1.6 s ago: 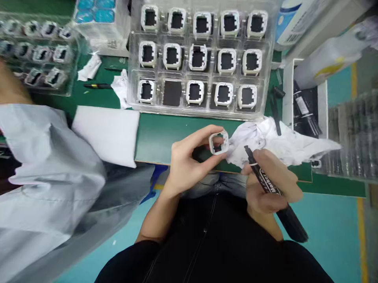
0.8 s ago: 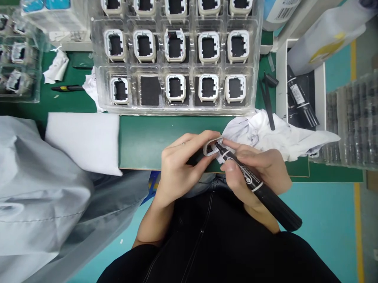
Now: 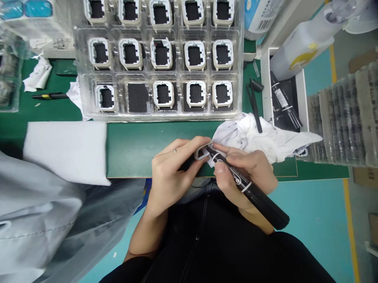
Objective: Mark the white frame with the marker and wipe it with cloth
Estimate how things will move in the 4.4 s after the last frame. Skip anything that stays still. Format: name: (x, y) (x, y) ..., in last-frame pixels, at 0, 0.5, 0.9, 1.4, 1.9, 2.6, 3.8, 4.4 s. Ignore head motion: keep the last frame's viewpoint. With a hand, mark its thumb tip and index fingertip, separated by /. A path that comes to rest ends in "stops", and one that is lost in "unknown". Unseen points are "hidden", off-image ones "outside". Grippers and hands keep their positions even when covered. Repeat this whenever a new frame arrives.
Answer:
white plastic watch frame: (204, 152) (204, 153) (202, 150) (202, 151) (165, 132) (168, 131) (175, 131) (175, 132)
black marker pen: (248, 188) (249, 187) (249, 189) (250, 192) (199, 145) (188, 145) (192, 149) (191, 150)
stained white cloth: (261, 138) (261, 138) (261, 138) (261, 138) (261, 138) (261, 138) (259, 153) (273, 165)
left hand: (204, 154)/(212, 143) (205, 154)/(214, 143) (211, 159)/(207, 137) (213, 164)/(203, 136) (167, 143)/(168, 120) (185, 135)/(164, 120) (191, 140)/(170, 120) (190, 140)/(170, 121)
right hand: (213, 165)/(220, 163) (214, 165)/(221, 164) (217, 167)/(223, 165) (219, 169)/(222, 164) (203, 146)/(195, 126) (314, 155)/(301, 134) (297, 170)/(283, 174) (302, 198)/(302, 209)

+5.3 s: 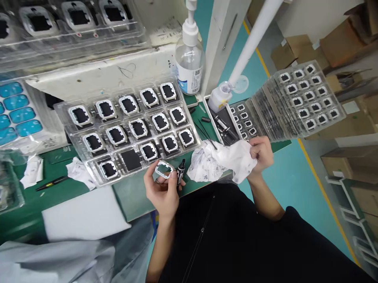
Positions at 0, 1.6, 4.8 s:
left hand: (175, 170)/(159, 162) (178, 171)/(160, 161) (179, 169)/(166, 159)
right hand: (250, 144)/(251, 157) (248, 142)/(261, 139) unknown

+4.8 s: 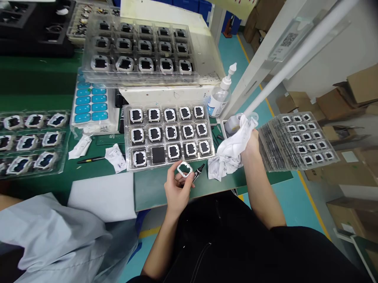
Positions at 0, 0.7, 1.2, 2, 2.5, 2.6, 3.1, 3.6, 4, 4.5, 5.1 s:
white plastic watch frame: (185, 169) (185, 168) (184, 167) (186, 166) (200, 165) (200, 167) (208, 175) stops
black marker pen: (197, 173) (197, 174) (196, 173) (196, 171) (208, 173) (209, 176) (213, 192) (213, 191) (213, 191) (213, 192) (214, 194)
stained white cloth: hidden (242, 158) (248, 165) (261, 169) (238, 169) (234, 170) (232, 170) (227, 176) stops
left hand: (192, 172)/(182, 162) (193, 171)/(182, 162) (195, 171)/(181, 161) (197, 169)/(179, 160) (207, 173)/(197, 158) (207, 176)/(198, 160) (215, 186)/(210, 167) (214, 183)/(212, 168) (216, 183)/(214, 169) (217, 184)/(215, 170) (218, 187)/(214, 172)

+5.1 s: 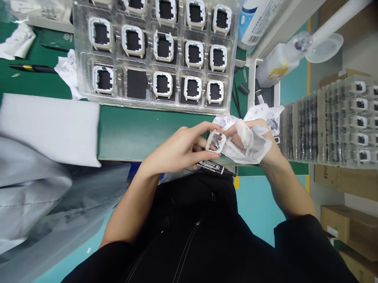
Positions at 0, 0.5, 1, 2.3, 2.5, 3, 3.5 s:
white plastic watch frame: (216, 141) (217, 146) (216, 145) (214, 143) (214, 142) (216, 146) (206, 127)
black marker pen: (214, 167) (213, 169) (212, 168) (210, 165) (212, 166) (214, 169) (215, 147)
stained white cloth: (247, 138) (244, 140) (241, 140) (279, 138) (254, 128) (250, 130) (258, 130)
left hand: (223, 158)/(222, 137) (225, 164)/(221, 141) (225, 163)/(223, 143) (223, 158)/(218, 136) (222, 158)/(218, 134) (222, 165)/(219, 139) (220, 138)/(208, 121)
right hand: (226, 138)/(228, 142) (218, 144)/(236, 146) (223, 146)/(232, 149) (257, 125)/(267, 130) (260, 105)/(259, 99) (250, 135)/(242, 133) (231, 171)/(228, 181)

